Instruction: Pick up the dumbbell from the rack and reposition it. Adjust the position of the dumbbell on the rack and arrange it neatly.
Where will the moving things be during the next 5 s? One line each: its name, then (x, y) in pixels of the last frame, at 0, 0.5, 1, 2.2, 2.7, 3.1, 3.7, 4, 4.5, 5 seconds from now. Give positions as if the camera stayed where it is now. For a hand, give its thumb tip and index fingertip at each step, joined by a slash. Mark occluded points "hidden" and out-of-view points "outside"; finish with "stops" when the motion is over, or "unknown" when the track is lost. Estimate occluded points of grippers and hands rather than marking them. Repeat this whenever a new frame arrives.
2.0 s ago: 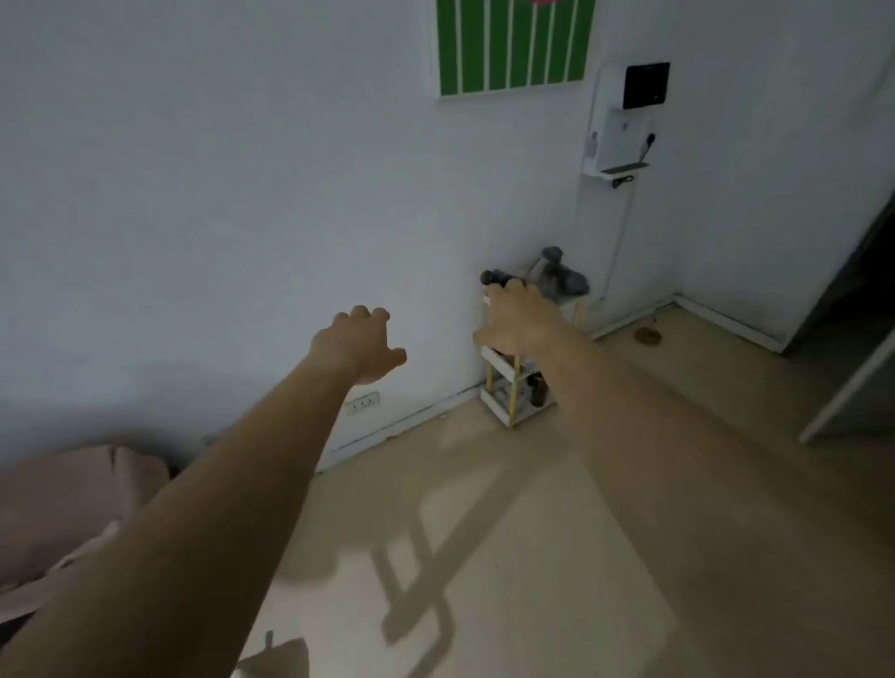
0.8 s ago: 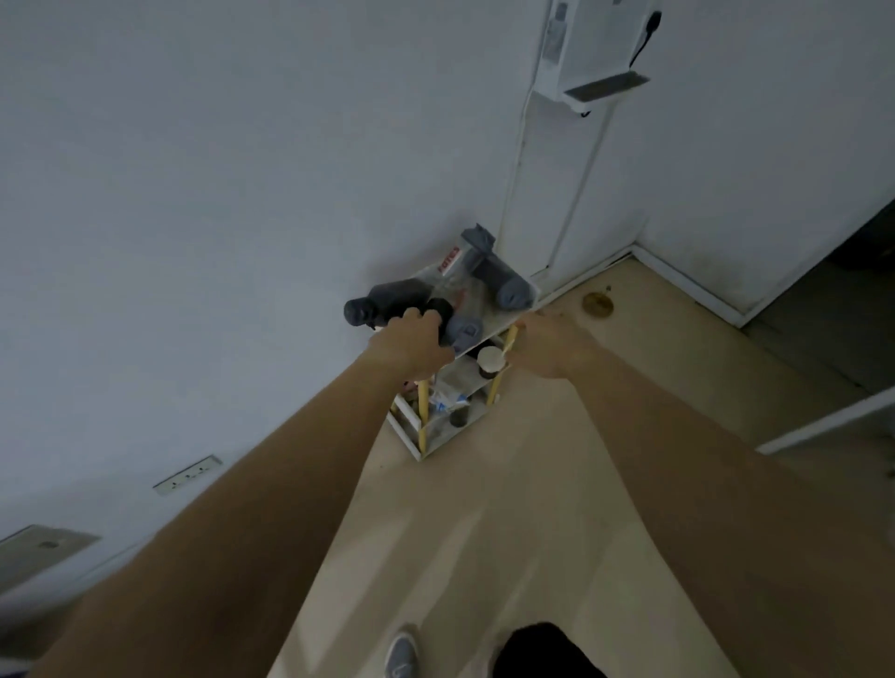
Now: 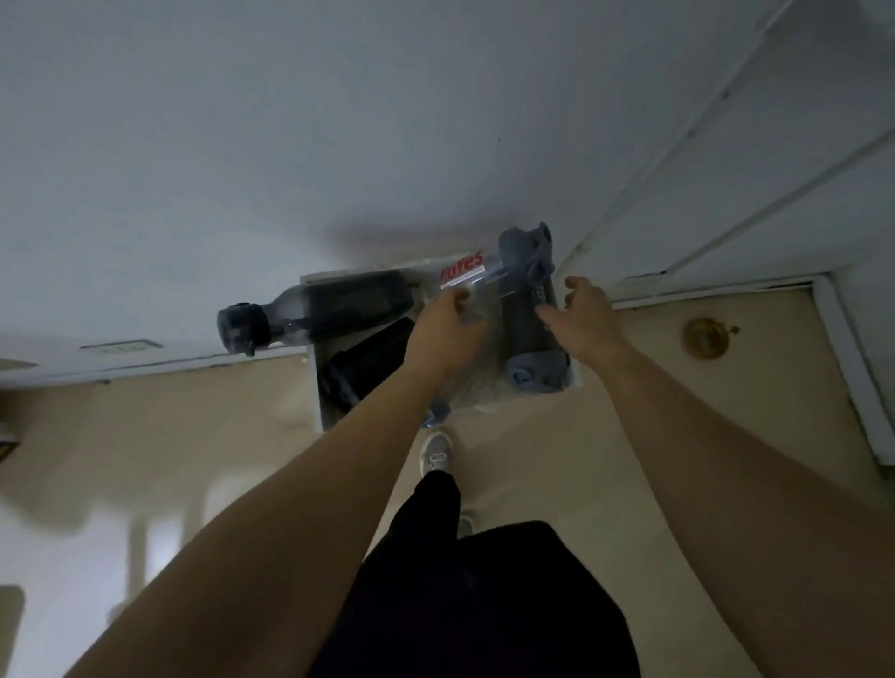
clear shaker bottle with gray lid: (489, 264) (485, 261) (441, 275) stops
smoky dark shaker bottle with gray lid: (531, 340) (531, 340) (531, 340) (539, 255) stops
clear shaker bottle with gray lid: (459, 384) (459, 384) (459, 384) (459, 384) (459, 384) (437, 377) (507, 342) (555, 323) (553, 314) (553, 314)
left hand: (484, 321)/(471, 301) (528, 254)/(480, 240) (452, 277)/(425, 279) (542, 271)/(540, 269) (484, 366)/(488, 368) (407, 409)/(415, 413) (503, 341)/(462, 354) (570, 314)/(524, 312) (482, 355)/(479, 357) (373, 390)/(355, 392)
right hand: (534, 305)/(564, 282) (520, 229)/(526, 240) (447, 263)/(448, 237) (535, 255)/(553, 217) (575, 313)/(573, 322) (466, 416)/(427, 362) (497, 376)/(531, 317) (536, 360)/(571, 303) (550, 389)/(567, 370) (388, 400)/(360, 343)

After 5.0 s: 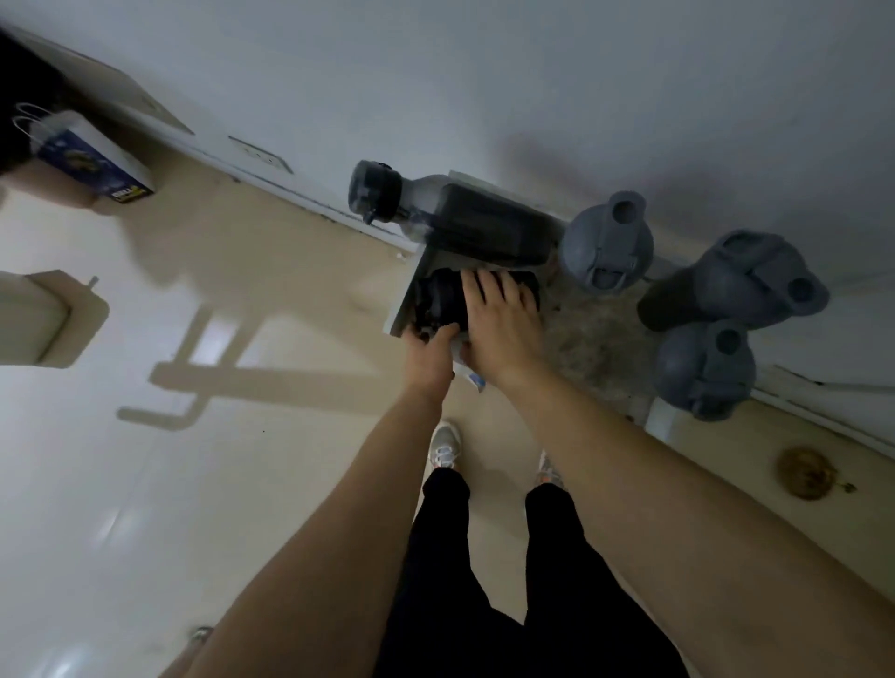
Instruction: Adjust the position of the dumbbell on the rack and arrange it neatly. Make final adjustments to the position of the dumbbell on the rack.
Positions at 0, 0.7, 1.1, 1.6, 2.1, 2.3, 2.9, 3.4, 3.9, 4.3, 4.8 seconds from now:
smoky dark shaker bottle with gray lid: (727, 285) (727, 285) (727, 285) (727, 285) (727, 285) (727, 285) (727, 285) (750, 271) (761, 280) stops
black shaker bottle: (473, 298) (552, 332) stops
tall dark translucent water bottle: (454, 215) (454, 215) (454, 215) (444, 204) (488, 207) (475, 212) (473, 227) stops
left hand: (457, 325)/(437, 315) (548, 337)/(536, 325) (467, 291)/(469, 282) (370, 177)/(379, 185) (500, 206)/(476, 169) (489, 215)/(465, 178) (709, 290)/(701, 264) (769, 261)/(718, 261) (742, 293)/(671, 278) (735, 294)/(693, 276) (644, 209)/(622, 180)
right hand: (463, 342)/(470, 271) (517, 360)/(560, 327) (510, 417)/(515, 407) (417, 234)/(430, 162) (462, 208)/(486, 210) (451, 224)/(483, 207) (838, 291)/(862, 280) (800, 259)/(751, 272) (818, 310)/(756, 309) (818, 308)/(753, 301) (693, 245)/(695, 223)

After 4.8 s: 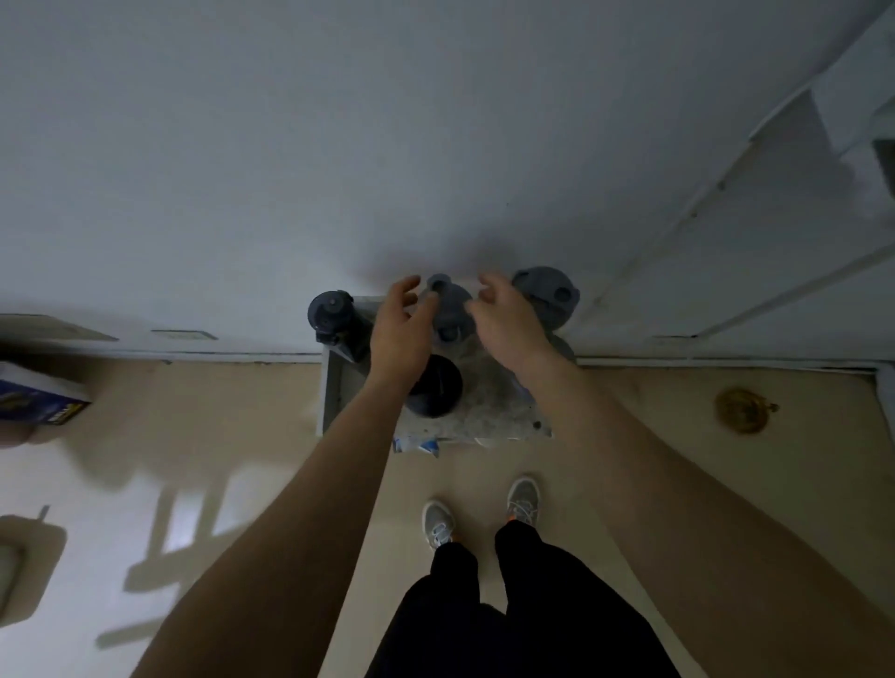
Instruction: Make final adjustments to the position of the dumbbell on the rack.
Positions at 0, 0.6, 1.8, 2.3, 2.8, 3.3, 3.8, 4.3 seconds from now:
clear shaker bottle with gray lid: (447, 310) (474, 300) (469, 312) stops
black shaker bottle: (434, 386) (434, 386) (460, 370) (477, 365) (466, 367) stops
tall dark translucent water bottle: (343, 328) (343, 328) (343, 328) (343, 328) (343, 328) (351, 331) (400, 301) (417, 302)
left hand: (430, 289)/(418, 275) (480, 285)/(457, 281) (454, 358)/(435, 349) (464, 360)/(449, 350) (408, 384)/(416, 392) (317, 334)/(328, 317) (374, 319)/(373, 303) (388, 318)/(389, 302)
right hand: (469, 299)/(475, 283) (466, 309)/(455, 320) (463, 394)/(460, 384) (475, 393)/(472, 380) (435, 417)/(429, 417) (328, 349)/(349, 317) (404, 316)/(399, 277) (426, 320)/(422, 275)

